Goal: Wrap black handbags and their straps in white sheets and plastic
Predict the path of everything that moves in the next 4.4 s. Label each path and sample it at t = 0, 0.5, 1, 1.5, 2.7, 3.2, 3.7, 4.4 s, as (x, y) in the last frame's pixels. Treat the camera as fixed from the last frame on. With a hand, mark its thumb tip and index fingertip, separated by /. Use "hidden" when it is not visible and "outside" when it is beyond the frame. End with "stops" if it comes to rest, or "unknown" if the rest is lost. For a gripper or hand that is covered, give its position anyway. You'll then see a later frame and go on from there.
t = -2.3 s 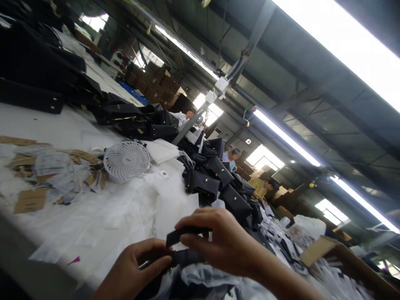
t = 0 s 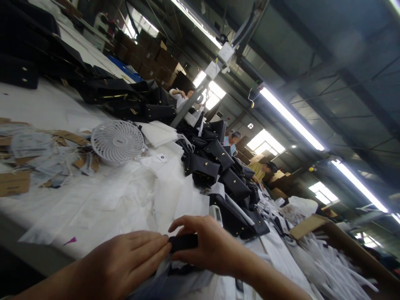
black handbag with white wrapping: (178, 282) (160, 271) (159, 270) (164, 270) (164, 271) (159, 271) (156, 270) (153, 270)
black strap with gold buckle: (182, 243) (168, 242) (171, 242) (173, 240) (163, 245) (162, 243) (162, 241) (167, 240)
right hand: (172, 264)/(168, 235) (184, 254)/(176, 239) (178, 257)/(171, 235) (178, 254)/(177, 242) (162, 259)/(173, 265) (164, 258)/(176, 261) (163, 254)/(170, 257) (162, 254)/(165, 256)

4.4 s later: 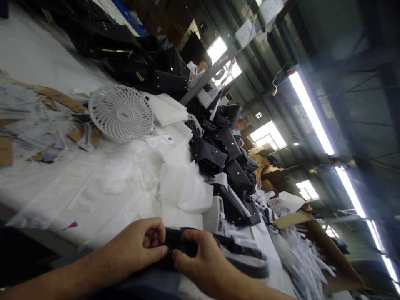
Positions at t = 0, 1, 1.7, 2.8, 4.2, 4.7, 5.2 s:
black handbag with white wrapping: (164, 271) (190, 270) outside outside outside outside outside
black strap with gold buckle: (178, 238) (214, 245) (252, 253) (222, 232) (255, 246) (265, 274) (240, 263)
left hand: (165, 250)/(160, 244) (164, 234)/(167, 220) (250, 267)/(237, 255) (232, 238)/(212, 203) unknown
right hand: (175, 256)/(178, 258) (228, 263)/(219, 226) (288, 274)/(262, 222) (243, 240)/(246, 223) (282, 256)/(264, 235) (309, 266)/(271, 230) (300, 258)/(269, 213)

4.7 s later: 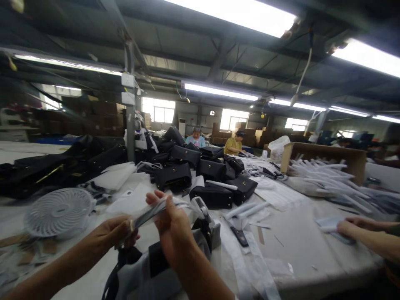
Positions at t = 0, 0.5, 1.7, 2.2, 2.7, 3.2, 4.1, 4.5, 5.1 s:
black handbag with white wrapping: (156, 268) (152, 272) (142, 271) (143, 270) (143, 269) (147, 271) (144, 268) (136, 278) (131, 288)
black strap with gold buckle: (138, 222) (149, 229) (140, 227) (139, 228) (141, 223) (142, 227) (143, 225) (134, 232) (131, 240)
right hand: (169, 194)/(158, 194) (160, 195)/(159, 185) (167, 193)/(161, 198) (175, 188)/(168, 193) (152, 218)/(152, 219) (154, 218)/(140, 216) (160, 211)/(154, 212) (146, 229)/(134, 218) (125, 250)/(130, 240)

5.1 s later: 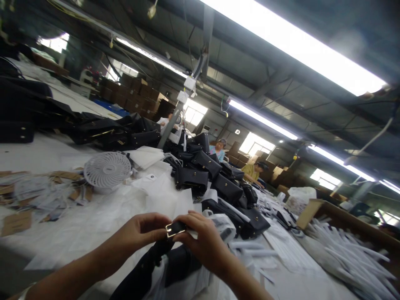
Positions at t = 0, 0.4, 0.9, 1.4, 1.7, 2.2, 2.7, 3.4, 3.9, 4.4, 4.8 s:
black handbag with white wrapping: (172, 273) (170, 270) (167, 267) (165, 268) (163, 266) (158, 263) (159, 269) (161, 266) (166, 269) (175, 276) (169, 279)
black strap with gold buckle: (175, 228) (172, 227) (170, 227) (169, 230) (171, 230) (171, 229) (170, 235) (171, 231) (169, 242) (180, 241) (180, 236)
left hand: (171, 231)/(173, 227) (172, 224)/(174, 223) (170, 225)/(170, 224) (169, 229)/(169, 226) (171, 232)/(168, 229) (170, 231)/(169, 230) (170, 238)/(164, 234) (166, 236)/(162, 235) (168, 237)/(172, 242) (178, 246)/(176, 249) (165, 258)/(166, 260)
right hand: (171, 235)/(173, 227) (167, 238)/(164, 228) (174, 233)/(165, 226) (171, 240)/(168, 218) (166, 242)/(169, 217) (172, 238)/(169, 220) (172, 243)/(165, 228) (168, 239)/(170, 217) (175, 242)/(169, 218) (190, 233)/(193, 229) (191, 226)/(193, 227)

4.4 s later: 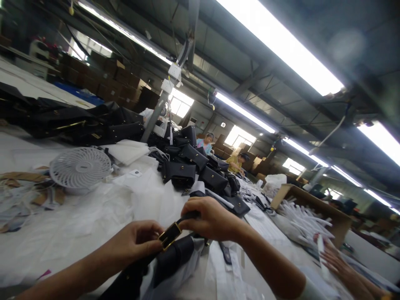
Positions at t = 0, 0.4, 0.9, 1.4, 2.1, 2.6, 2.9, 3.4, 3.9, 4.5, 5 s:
black handbag with white wrapping: (166, 268) (160, 271) (162, 259) (157, 262) (143, 265) (148, 265) (139, 269) (129, 276) (128, 286) (139, 270) (171, 253)
black strap with gold buckle: (170, 235) (170, 230) (161, 233) (159, 232) (157, 231) (155, 239) (157, 241) (162, 247) (168, 239) (169, 239) (163, 243)
left hand: (168, 240)/(166, 242) (155, 253)/(157, 255) (157, 242)/(164, 240) (154, 244)/(162, 230) (151, 243)/(153, 232) (140, 258)/(151, 232) (134, 269)/(150, 234) (131, 277)/(143, 255) (121, 283)/(131, 264) (128, 276)/(132, 260) (158, 249)/(158, 244)
right hand: (180, 227)/(183, 223) (181, 219)/(182, 221) (175, 214)/(176, 214) (156, 241)/(157, 226) (157, 236)/(155, 214) (164, 233)/(160, 216) (168, 235)/(159, 224) (173, 239)/(162, 230) (176, 231)/(176, 222) (177, 235)/(174, 222) (199, 214)/(188, 213)

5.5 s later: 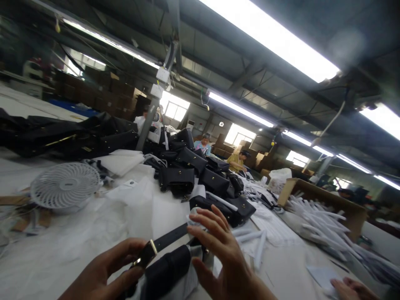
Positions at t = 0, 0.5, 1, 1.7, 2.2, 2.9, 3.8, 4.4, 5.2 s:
black handbag with white wrapping: (164, 275) (149, 293) outside outside outside outside (137, 297) (149, 287) (146, 293)
black strap with gold buckle: (155, 247) (150, 255) (167, 248) (114, 286) (161, 236) (113, 276) (147, 237) (145, 238) (147, 261)
left hand: (144, 263)/(152, 252) (135, 287)/(142, 265) outside/(124, 278) (111, 298)/(113, 281) (102, 299)/outside (106, 275)/(123, 260) (138, 240)/(140, 234) (138, 246)/(144, 227) (138, 272)/(140, 255)
right hand: (194, 257)/(187, 225) (159, 245)/(151, 241) (122, 299)/(114, 289) (122, 284)/(113, 280) (107, 299)/(117, 288) (128, 279)/(106, 271) (154, 260)/(153, 250) (137, 258)/(139, 240) (137, 280)/(147, 262)

